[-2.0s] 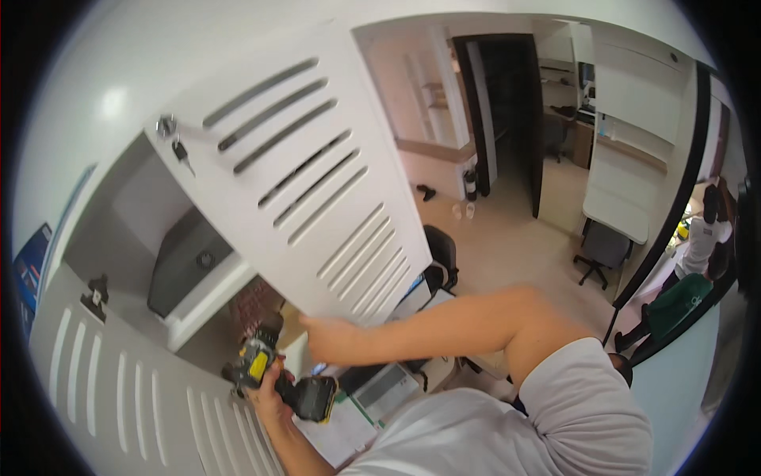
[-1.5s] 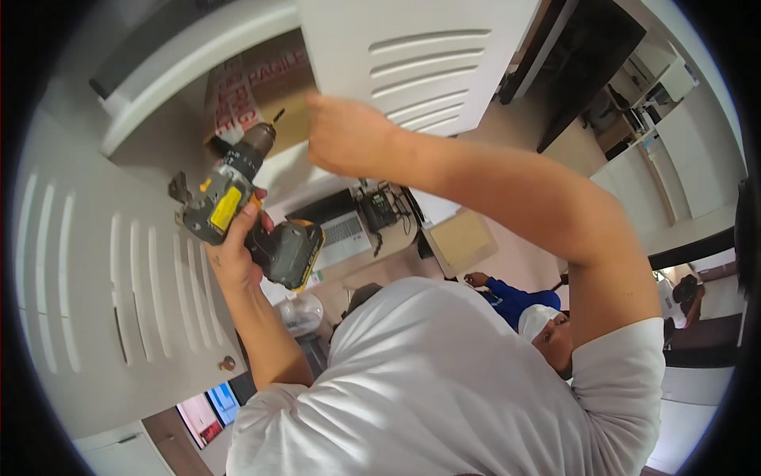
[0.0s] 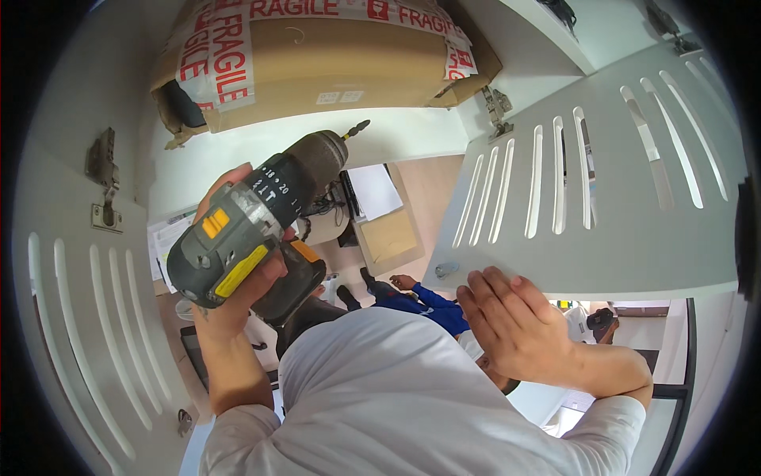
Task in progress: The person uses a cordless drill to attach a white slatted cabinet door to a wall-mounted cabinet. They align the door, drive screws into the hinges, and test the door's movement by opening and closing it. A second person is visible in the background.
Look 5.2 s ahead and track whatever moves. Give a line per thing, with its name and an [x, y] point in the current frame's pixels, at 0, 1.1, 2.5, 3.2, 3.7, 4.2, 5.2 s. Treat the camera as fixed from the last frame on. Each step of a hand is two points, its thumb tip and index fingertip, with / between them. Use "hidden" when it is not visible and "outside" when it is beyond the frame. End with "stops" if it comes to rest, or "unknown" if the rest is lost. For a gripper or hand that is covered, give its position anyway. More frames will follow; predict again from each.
cordless drill: [247, 228] [300, 167] [354, 125] [331, 88] [321, 85] [310, 96] [208, 175]
white slatted cabinet door: [594, 184] [621, 185] [634, 155] [638, 160] [637, 165] [630, 173] [483, 98]
left hand: [291, 267]/[239, 174] [337, 204]/[304, 98] [367, 161]/[361, 78] [339, 120]/[337, 53] [330, 116]/[326, 47] [326, 130]/[306, 54] [243, 198]/[200, 113]
right hand: [485, 321]/[478, 289] [464, 321]/[462, 302] [618, 245]/[623, 235] [604, 249]/[606, 233] [596, 249]/[596, 233] [520, 271]/[538, 251] [409, 166]/[496, 110]

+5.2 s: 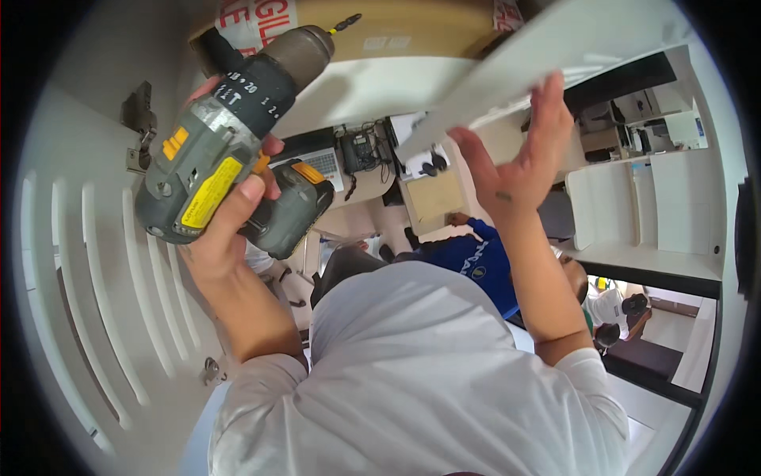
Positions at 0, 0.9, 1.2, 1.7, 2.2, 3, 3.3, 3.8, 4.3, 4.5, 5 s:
cordless drill: [224, 152] [227, 192] [217, 194] [192, 191] [189, 185] [199, 192] [241, 177] [381, 103] [430, 45] [429, 37] [421, 25]
white slatted cabinet door: [535, 59] [505, 94] [451, 31] outside outside outside outside [674, 167] [674, 200] [682, 203] [665, 187]
left hand: [260, 175]/[212, 87] [260, 220]/[216, 142] [238, 199]/[216, 150] [212, 184]/[209, 160] [203, 174]/[203, 159] [220, 187]/[231, 162] [275, 180]/[269, 148] [410, 138]/[392, 52] [448, 89]/[462, 4] [450, 71]/outside [439, 53]/[441, 25]
right hand: [452, 131]/[550, 74] [444, 70]/[520, 20] [347, 104]/[344, 90] [267, 104]/[287, 91] [262, 20]/[226, 39] [329, 92]/[264, 93] [391, 252]/[388, 221] [496, 301]/[502, 274] [513, 315]/[515, 291] [520, 312]/[535, 295] [539, 249]/[553, 243]

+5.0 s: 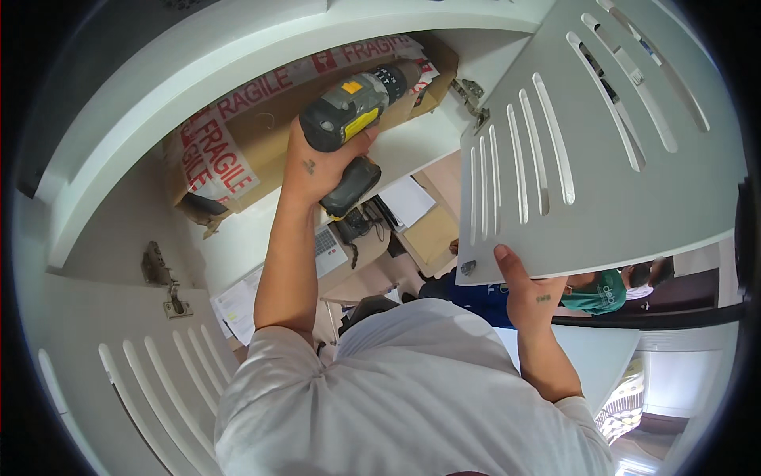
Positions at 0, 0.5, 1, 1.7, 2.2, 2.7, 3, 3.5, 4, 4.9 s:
cordless drill: [351, 117] [347, 114] [342, 120] [308, 157] [322, 207] [343, 231] [349, 228] [400, 196] [417, 187] [424, 188]
white slatted cabinet door: [589, 149] [580, 152] [591, 144] [590, 129] stops
small metal screw: hidden hidden hidden hidden hidden hidden [429, 122] [444, 121] [457, 120] hidden
left hand: [371, 135]/[365, 110] [368, 129]/[362, 110] [363, 138]/[356, 113] [333, 170]/[316, 122] [345, 220]/[325, 176] [369, 243]/[341, 197] [372, 235]/[337, 190] [418, 209]/[394, 172] [436, 198]/[404, 157] [438, 202]/[411, 161]
right hand: [502, 252]/[513, 243] [549, 269]/[565, 244] [593, 230]/[603, 204] [468, 161]/[463, 151] [440, 118]/[445, 119] [435, 111]/[444, 111] [428, 117]/[436, 116] [455, 120]/[451, 117] [461, 118]/[451, 117] [465, 118]/[455, 116]

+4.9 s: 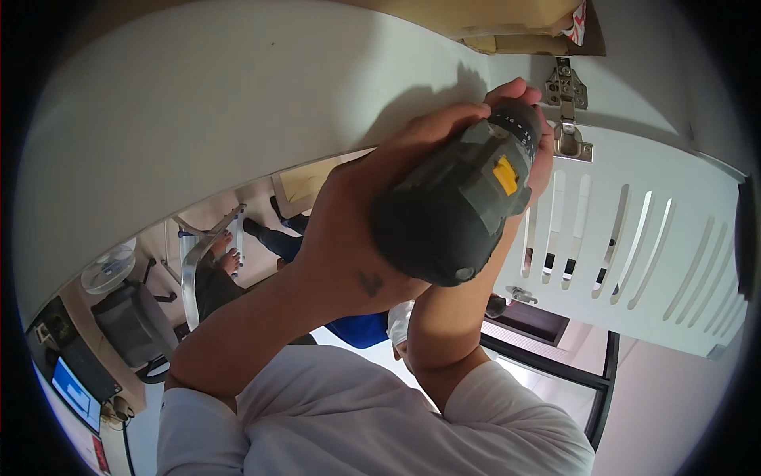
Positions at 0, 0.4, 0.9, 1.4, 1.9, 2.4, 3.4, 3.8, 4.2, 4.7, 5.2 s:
cordless drill: [461, 200] [512, 285] [719, 237] [520, 175] [508, 136] [525, 121] [526, 105] [534, 104] [527, 96] [522, 97] [528, 99]
left hand: [467, 238]/[473, 132] [533, 323]/[556, 154] unknown
right hand: [539, 111]/[535, 100] [531, 151]/[525, 153] [511, 203]/[503, 201] [514, 207]/[509, 186] [481, 233]/[475, 219] [485, 225]/[484, 205] [467, 206]/[462, 187] [466, 205]/[461, 185] [471, 208]/[466, 186] stops

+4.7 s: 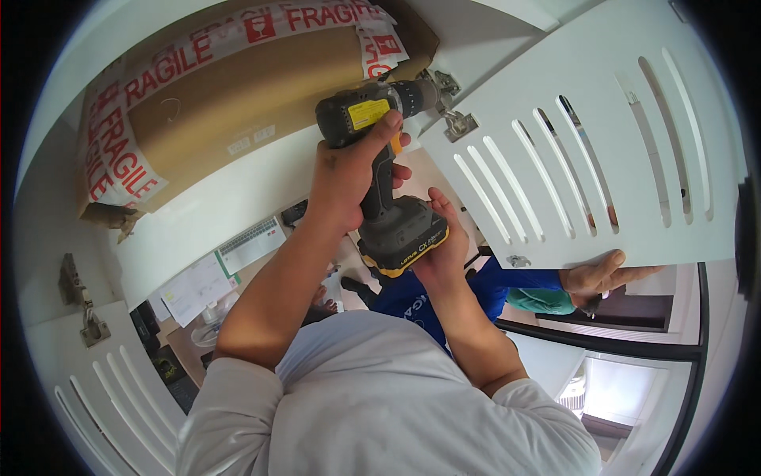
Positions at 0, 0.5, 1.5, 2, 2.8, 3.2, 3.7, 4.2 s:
cordless drill: [373, 129] [373, 129] [336, 175] [341, 245] [340, 228] [340, 230] [352, 217] [354, 210]
small metal screw: hidden hidden hidden hidden [420, 141] [445, 150] [456, 137] [458, 133]
left hand: [395, 119]/[390, 123] [403, 140]/[401, 132] [371, 190]/[365, 170] [364, 274]/[338, 208] [364, 262]/[348, 217] [362, 266]/[347, 228] [370, 247]/[361, 224] [375, 242]/[366, 217]
right hand: [438, 205]/[429, 191] [439, 205]/[430, 191] [437, 205]/[427, 195] [441, 170]/[427, 167] [429, 144]/[416, 145] [457, 150]/[442, 153] [471, 139]/[455, 140] [473, 134]/[456, 133]

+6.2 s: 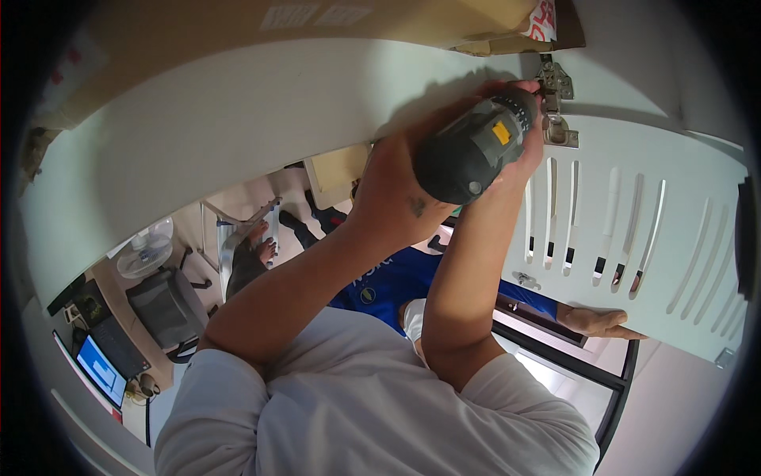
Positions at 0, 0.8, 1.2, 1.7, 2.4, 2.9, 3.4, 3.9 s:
cordless drill: [476, 145] [478, 109] [462, 105] [463, 102] [453, 99] [457, 89] [453, 101] [464, 127]
left hand: [502, 190]/[473, 114] [508, 149]/[485, 120] [494, 139]/[478, 114] [487, 141]/[477, 113] [477, 130]/[470, 115] [472, 120]/[462, 108] [483, 121]/[470, 109] [512, 113]/[496, 116]
right hand: [538, 98]/[535, 90] [515, 92]/[518, 75] [518, 95]/[524, 76] [511, 106]/[503, 85] [498, 128]/[487, 98] [492, 128]/[488, 94] [479, 133]/[459, 117] [518, 269]/[500, 193]

